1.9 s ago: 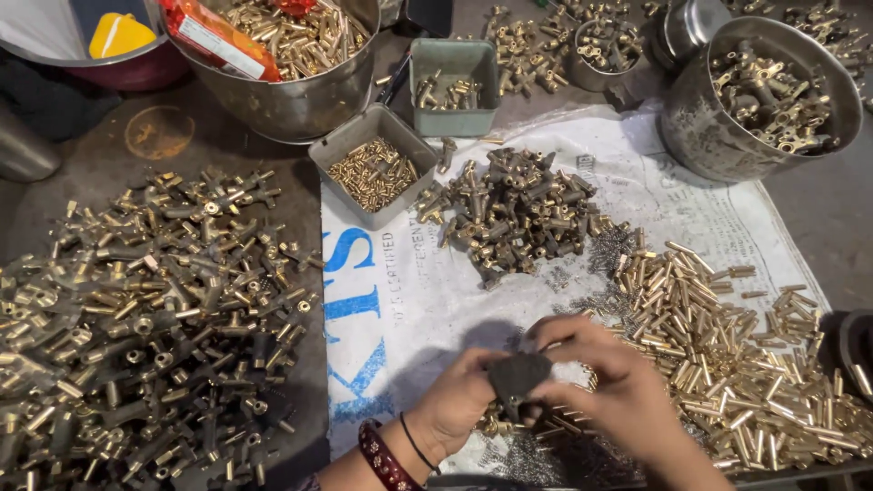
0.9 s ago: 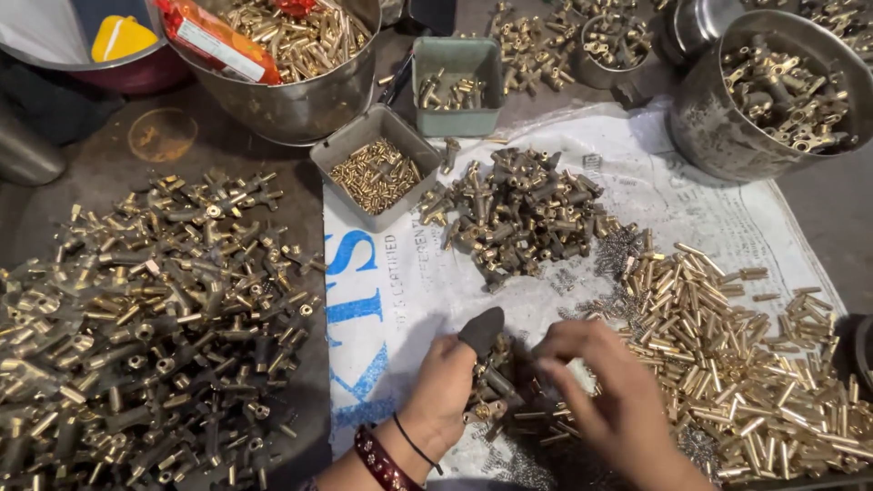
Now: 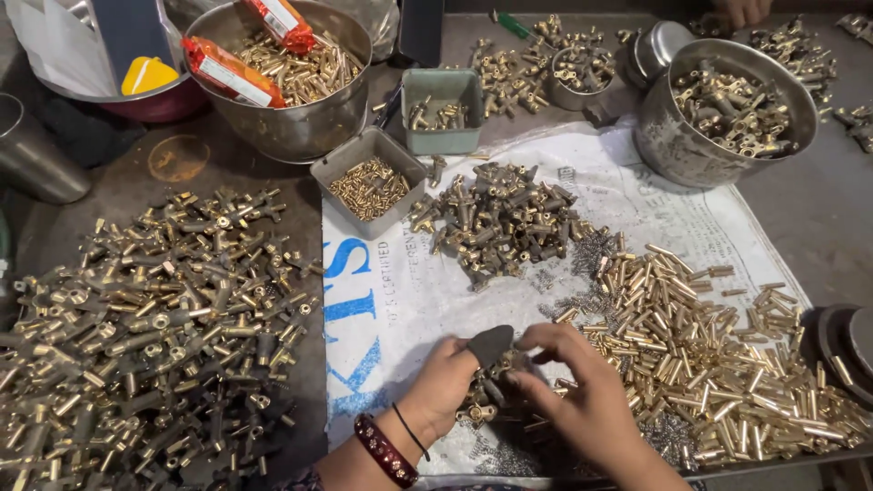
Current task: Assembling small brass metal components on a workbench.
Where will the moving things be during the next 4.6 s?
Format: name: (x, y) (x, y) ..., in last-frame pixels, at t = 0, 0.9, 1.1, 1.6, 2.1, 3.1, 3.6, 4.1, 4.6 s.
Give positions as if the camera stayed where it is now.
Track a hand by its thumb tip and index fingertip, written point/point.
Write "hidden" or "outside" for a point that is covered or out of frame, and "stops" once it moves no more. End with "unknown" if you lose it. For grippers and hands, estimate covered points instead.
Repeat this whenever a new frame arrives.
bunch of dark brass fittings: (488, 387) (500, 354) (473, 359) (477, 368) (483, 374) (248, 313) hidden hidden hidden
left hand: (494, 339)/(506, 351) (513, 360)/(500, 351) (488, 337)/(492, 336) (480, 317)/(499, 339) (479, 329)/(497, 334) (269, 298)/(284, 272) (194, 278)/(144, 257) (501, 347)/(480, 284) (512, 343)/(499, 295)
right hand: (516, 378)/(528, 353) (594, 326)/(593, 306) (564, 336)/(564, 321) (547, 335)/(556, 321) (515, 370)/(507, 350) (508, 410)/(494, 386) (498, 399)/(510, 333) (562, 451)/(538, 418) (551, 234)/(555, 210)

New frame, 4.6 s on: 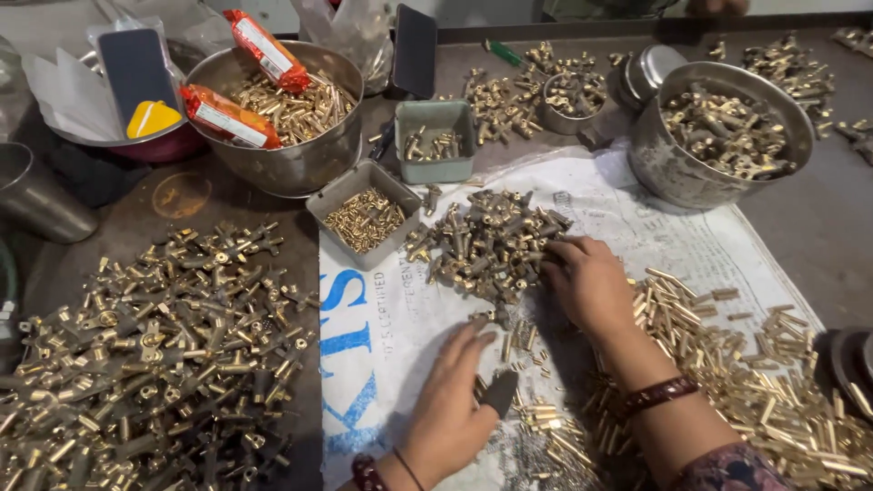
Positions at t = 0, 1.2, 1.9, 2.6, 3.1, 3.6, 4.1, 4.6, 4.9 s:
handful of dark brass fittings: hidden (512, 407) (544, 466) (536, 429) (513, 425) (495, 407) (501, 419) (500, 414) (494, 375)
single dark brass fitting: hidden (485, 319) (485, 319) (485, 319) (485, 319) (485, 319) (485, 319) (483, 316) (493, 358)
left hand: (508, 385)/(494, 334) (519, 426)/(526, 397) outside/(567, 467) (528, 458)/(532, 442) (522, 413)/(538, 415) (487, 357)/(510, 416) (495, 390)/(512, 403) (515, 387)/(520, 419) (514, 386)/(513, 365)
right hand: (547, 268)/(550, 245) (534, 404)/(538, 388) (528, 364)/(513, 338) (563, 411)/(560, 412) (569, 397)/(569, 384) (548, 396)/(547, 380) (521, 425)/(521, 405) (496, 332)/(496, 309) (536, 373)/(522, 345)

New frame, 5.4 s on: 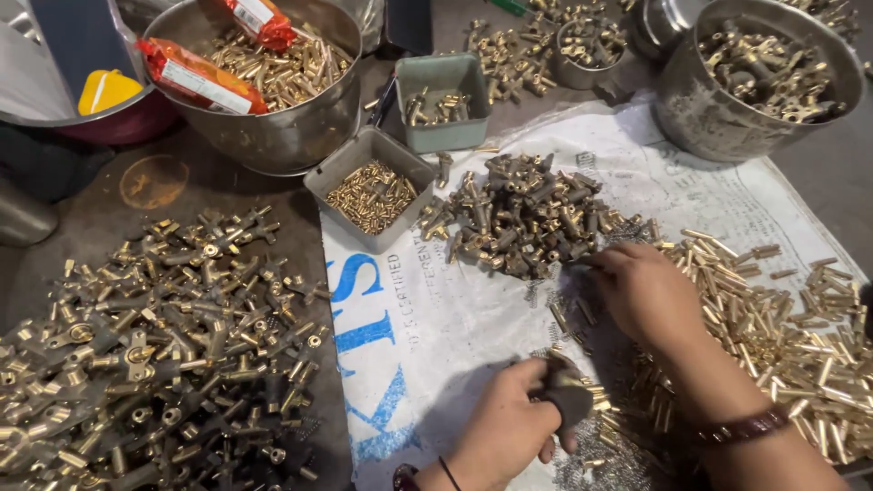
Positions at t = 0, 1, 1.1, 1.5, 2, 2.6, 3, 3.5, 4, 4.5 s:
handful of dark brass fittings: (557, 382) (549, 389) (560, 397) (555, 392) (557, 387) (568, 409) (556, 422) (542, 398) (540, 410) (544, 408)
left hand: (579, 401)/(577, 382) (555, 409)/(567, 382) (562, 414)/(567, 383) (573, 411)/(572, 378) (569, 408)/(588, 385) (596, 439)/(595, 419) (564, 384)/(580, 400) (536, 343)/(563, 397) (537, 368)/(561, 385) (543, 367)/(566, 383)
right hand: (591, 279)/(589, 264) (619, 372)/(616, 336) (617, 375)/(609, 342) (601, 388)/(593, 384) (618, 335)/(619, 315) (612, 414)/(595, 389) (657, 351)/(650, 333) (605, 351)/(612, 339) (568, 407)/(571, 384) (573, 399)/(576, 374)

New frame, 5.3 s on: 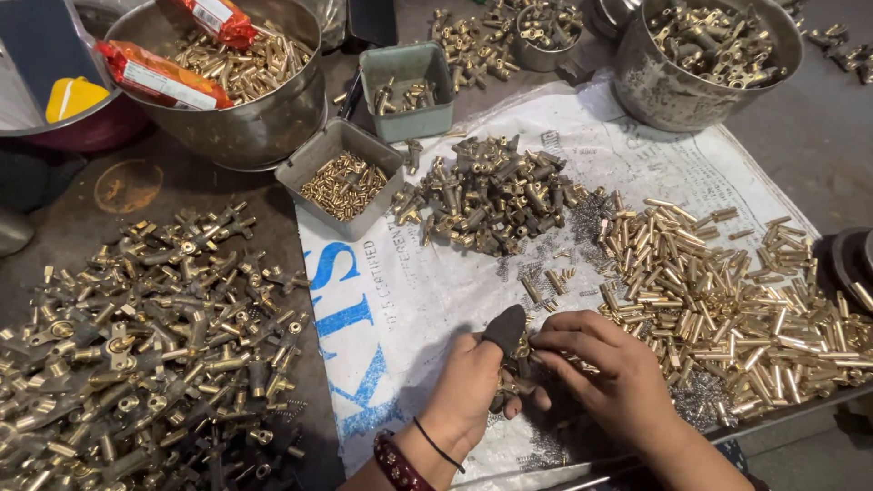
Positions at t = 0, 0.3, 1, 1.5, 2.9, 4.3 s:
handful of dark brass fittings: (514, 375) (512, 372) (525, 381) (532, 362) (524, 355) (526, 348)
left hand: (510, 329)/(536, 350) (506, 332)/(530, 350) (524, 330)/(547, 353) (527, 346)/(548, 346) (539, 374)/(550, 350) (541, 365)/(546, 346)
right hand: (546, 358)/(540, 337) (543, 358)/(534, 336) (562, 356)/(567, 344) (564, 209)/(559, 197) (554, 351)/(551, 334) (555, 331)/(547, 314)

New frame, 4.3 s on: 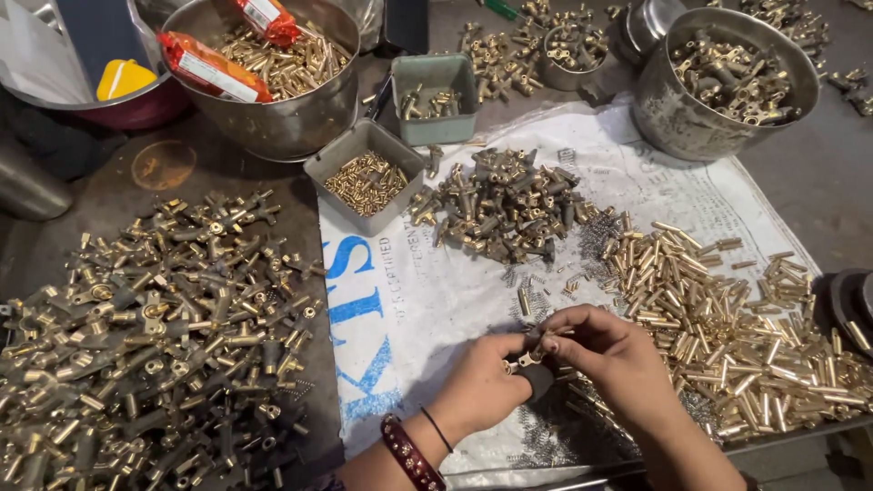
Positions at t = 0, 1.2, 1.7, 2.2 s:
handful of dark brass fittings: (527, 359) (507, 368) stops
left hand: (540, 376)/(546, 359) (509, 326)/(528, 351) (512, 329)/(532, 345) (506, 321)/(529, 349)
right hand: (556, 345)/(549, 328) (571, 321)/(568, 308) (562, 332)/(567, 315) (559, 356)/(555, 336)

